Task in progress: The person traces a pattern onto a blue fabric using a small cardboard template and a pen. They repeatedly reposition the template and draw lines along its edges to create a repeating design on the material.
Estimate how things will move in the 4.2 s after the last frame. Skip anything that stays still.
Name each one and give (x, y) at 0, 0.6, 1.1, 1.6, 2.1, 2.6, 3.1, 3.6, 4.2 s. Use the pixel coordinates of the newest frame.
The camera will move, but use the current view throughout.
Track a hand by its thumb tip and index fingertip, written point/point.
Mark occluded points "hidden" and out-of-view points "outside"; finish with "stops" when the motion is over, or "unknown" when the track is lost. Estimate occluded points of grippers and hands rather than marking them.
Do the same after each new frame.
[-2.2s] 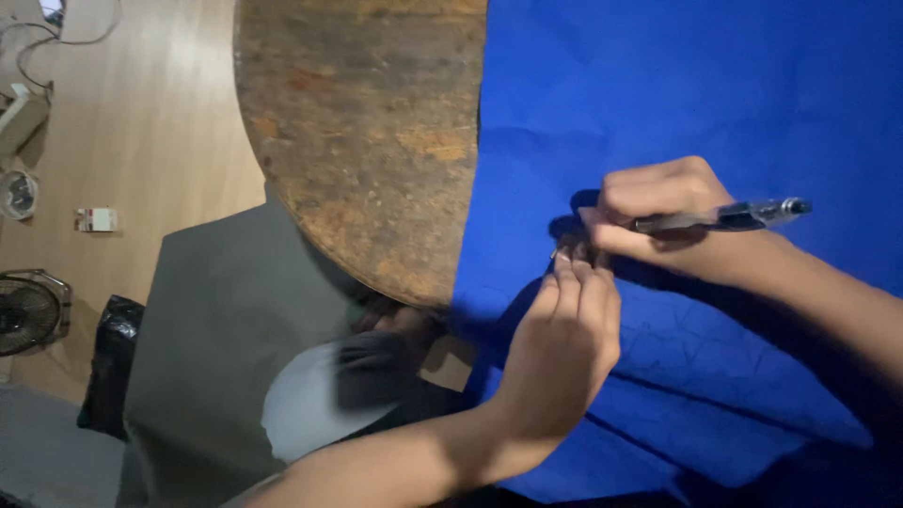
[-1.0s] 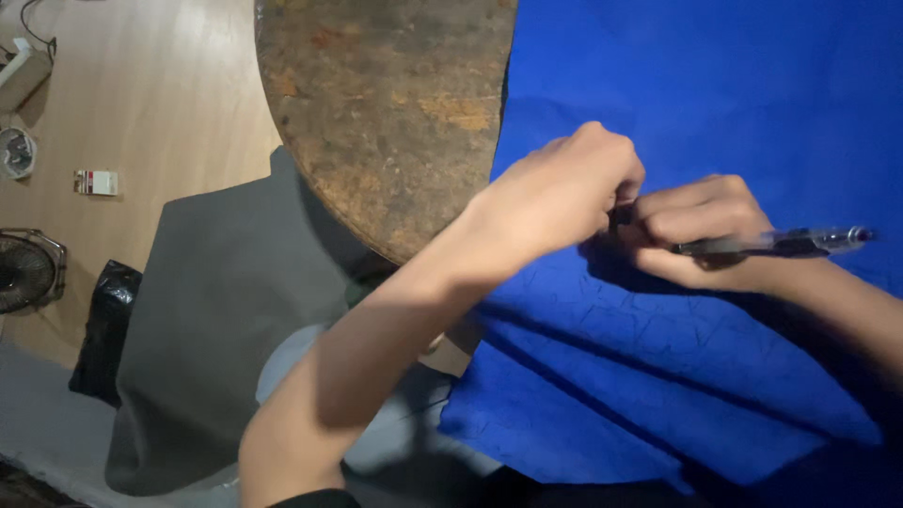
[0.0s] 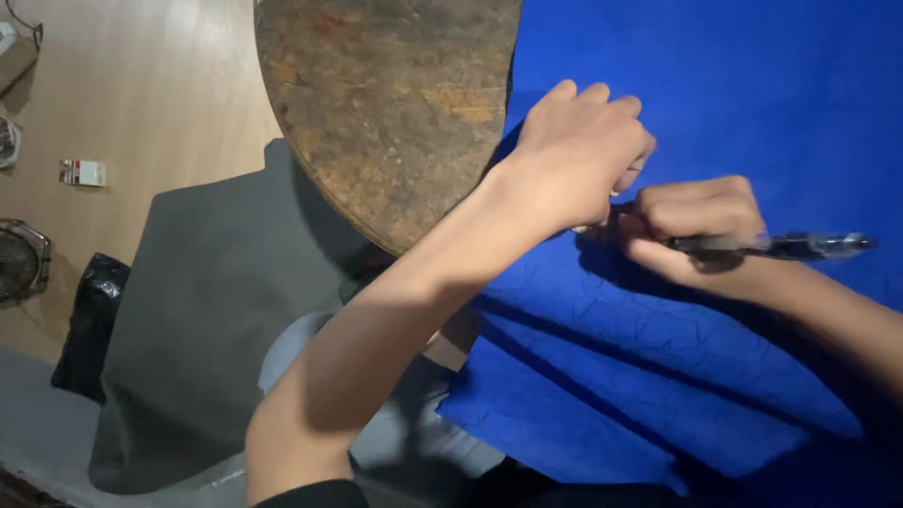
clear and black pen: (755, 246) (751, 257) (762, 238) (737, 259) (736, 262) (737, 263) (721, 256) (717, 271) (790, 143)
left hand: (593, 211)/(618, 188) (598, 204)/(625, 160) (604, 198)/(616, 156) (613, 192)/(627, 154) (612, 197)/(624, 155) (609, 188)/(628, 158) (611, 196)/(627, 160) (603, 175)/(620, 153) (626, 268)/(615, 218)
right hand: (616, 225)/(691, 244) (615, 236)/(674, 254) (612, 247)/(670, 239) (618, 223)/(697, 248) (620, 223)/(694, 251) (615, 228)/(687, 256) (605, 241)/(668, 255) (605, 237)/(670, 253) (659, 138)/(718, 174)

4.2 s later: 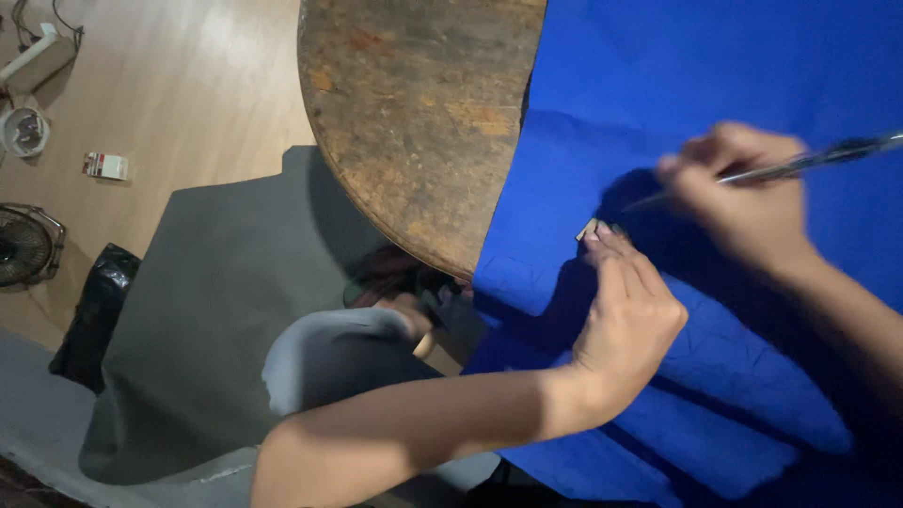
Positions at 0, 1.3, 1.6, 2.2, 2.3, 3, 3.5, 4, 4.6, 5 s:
clear and black pen: (776, 169) (695, 178) (757, 126) (750, 129) (746, 130) (732, 137) (748, 127) (702, 225) (690, 262) (704, 209)
small cardboard template: (597, 231) (597, 237) (554, 222) (547, 224) (548, 221) (557, 244) (552, 243) stops
left hand: (626, 277)/(617, 231) (634, 287)/(615, 251) (576, 275)/(566, 223) (544, 269)/(559, 227) (550, 272)/(559, 222) (531, 283)/(554, 236) (538, 284)/(555, 253) (546, 283)/(562, 247) (548, 281)/(559, 250) (556, 294)/(562, 248)
right hand: (659, 160)/(712, 195) (594, 192)/(630, 220) (665, 108)/(722, 135) (643, 115)/(685, 139) (640, 119)/(683, 141) (630, 129)/(672, 150) (657, 104)/(698, 129) (598, 210)/(653, 240) (584, 248)/(651, 262) (599, 193)/(658, 222)

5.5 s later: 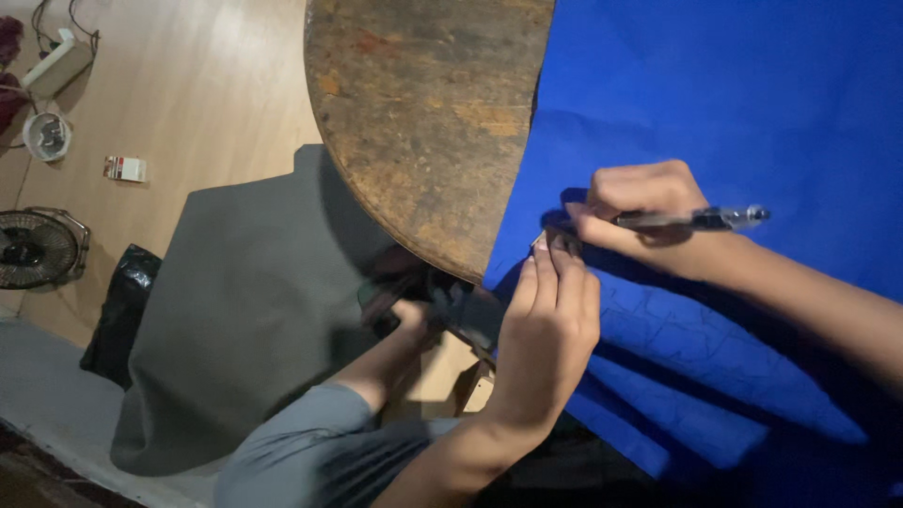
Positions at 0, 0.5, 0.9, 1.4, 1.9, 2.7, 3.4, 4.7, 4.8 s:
clear and black pen: (670, 220) (667, 201) (733, 211) (676, 282) (669, 279) (665, 279) (665, 288) (623, 196) (614, 191)
left hand: (570, 283)/(572, 256) (570, 282)/(571, 258) (524, 263)/(550, 269) (512, 256)/(549, 276) (525, 255)/(531, 273) (514, 239)/(561, 263) (514, 243)/(559, 263) (657, 304)/(583, 271) (657, 302)/(575, 268)
right hand: (566, 211)/(619, 231) (572, 209)/(639, 217) (617, 206)/(666, 232) (573, 282)/(627, 291) (566, 276)/(627, 286) (569, 262)/(618, 278) (566, 270)/(604, 286) (523, 221)/(586, 228) (527, 211)/(584, 224)

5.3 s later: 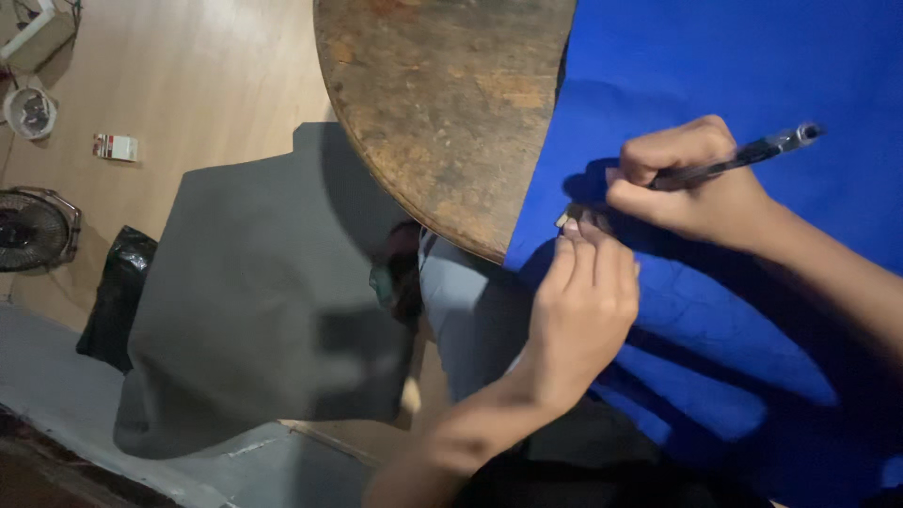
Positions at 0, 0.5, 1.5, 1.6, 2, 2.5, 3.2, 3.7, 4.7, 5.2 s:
clear and black pen: (713, 168) (757, 232) (676, 279) (689, 267) (827, 124) (777, 150) (750, 130) (850, 189) outside (880, 248)
small cardboard template: (578, 219) (580, 222) (571, 212) (572, 216) (583, 213) (563, 168) (653, 203) stops
blue fabric sheet: (724, 250) (724, 250) (724, 250) (724, 250) (724, 250) (724, 250) (724, 250) (773, 278) (899, 250) (881, 234)
left hand: (634, 258)/(601, 227) (530, 217)/(597, 217) (541, 214)/(584, 240) (531, 211)/(587, 222) (586, 286)/(601, 231) (548, 223)/(576, 182) (598, 280)/(573, 238) (728, 307)/(712, 264) (729, 304)/(816, 132) (687, 291)/(717, 175)
right hand: (605, 174)/(674, 190) (632, 213)/(687, 242) (571, 252)/(619, 264) (587, 252)/(633, 262) (802, 53)/(798, 85) (689, 108)/(715, 152) (640, 118)/(693, 126) (751, 169)/(792, 190) (780, 187)/(778, 200) (720, 247)/(789, 261)

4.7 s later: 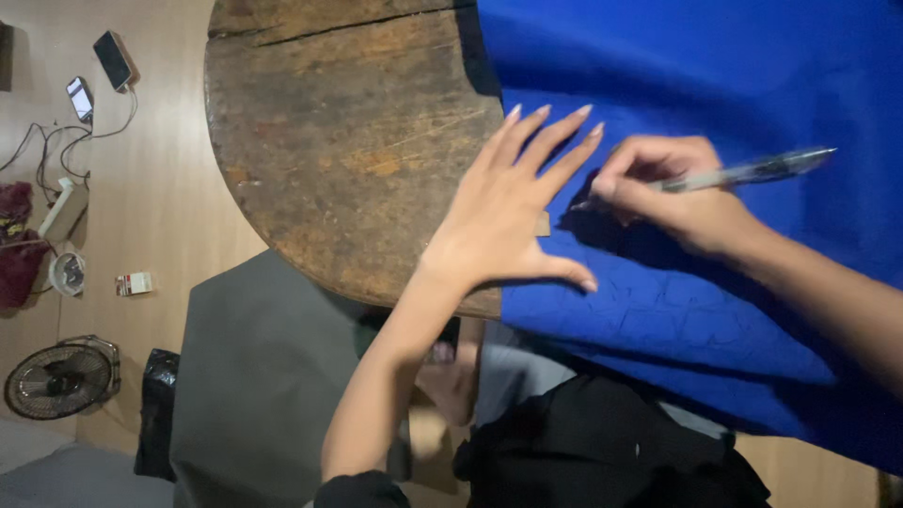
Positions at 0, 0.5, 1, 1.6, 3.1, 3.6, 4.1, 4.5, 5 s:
clear and black pen: (705, 179) (660, 222) (628, 239) (631, 244) (640, 232) (637, 235) (643, 228) (644, 232) (643, 214)
blue fabric sheet: (705, 212) (642, 222) stops
left hand: (597, 296)/(599, 133) (554, 296)/(534, 192) (555, 302)/(534, 194) (555, 306)/(535, 199) (555, 298)/(527, 187) (557, 303)/(520, 181) stops
right hand: (598, 183)/(606, 193) (545, 255)/(602, 252) (534, 258)/(591, 255) (537, 264)/(593, 258) (543, 255)/(600, 251) (531, 253)/(594, 256) (546, 256)/(603, 248) (542, 256)/(604, 251) (538, 277)/(578, 254)

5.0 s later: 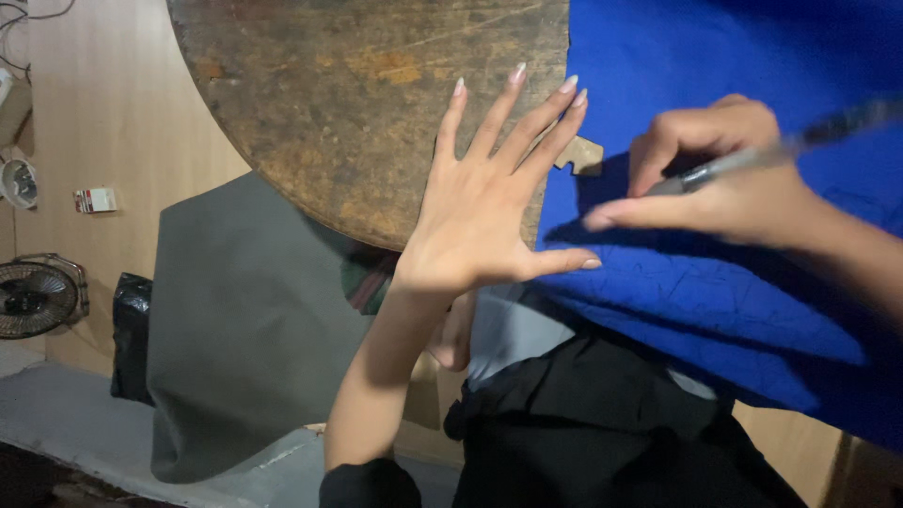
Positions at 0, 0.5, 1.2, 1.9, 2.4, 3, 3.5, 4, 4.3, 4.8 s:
clear and black pen: (755, 157) (738, 191) (742, 188) (731, 204) (733, 224) (795, 109) (762, 210) (749, 235) stops
left hand: (605, 263)/(583, 99) (607, 260)/(585, 100) (607, 260)/(585, 100) (604, 264)/(585, 103) (607, 264)/(583, 104) (608, 269)/(584, 103) (606, 270)/(592, 109) (603, 272)/(588, 108) (605, 270)/(587, 107) (602, 269)/(587, 126)
right hand: (592, 227)/(651, 203) (582, 198)/(664, 217) (584, 209)/(667, 217) (585, 189)/(658, 220) (595, 178)/(673, 221) (692, 83)/(759, 115) (629, 197)/(726, 220) (619, 201)/(704, 239) (624, 194)/(713, 232) (626, 183)/(714, 234)

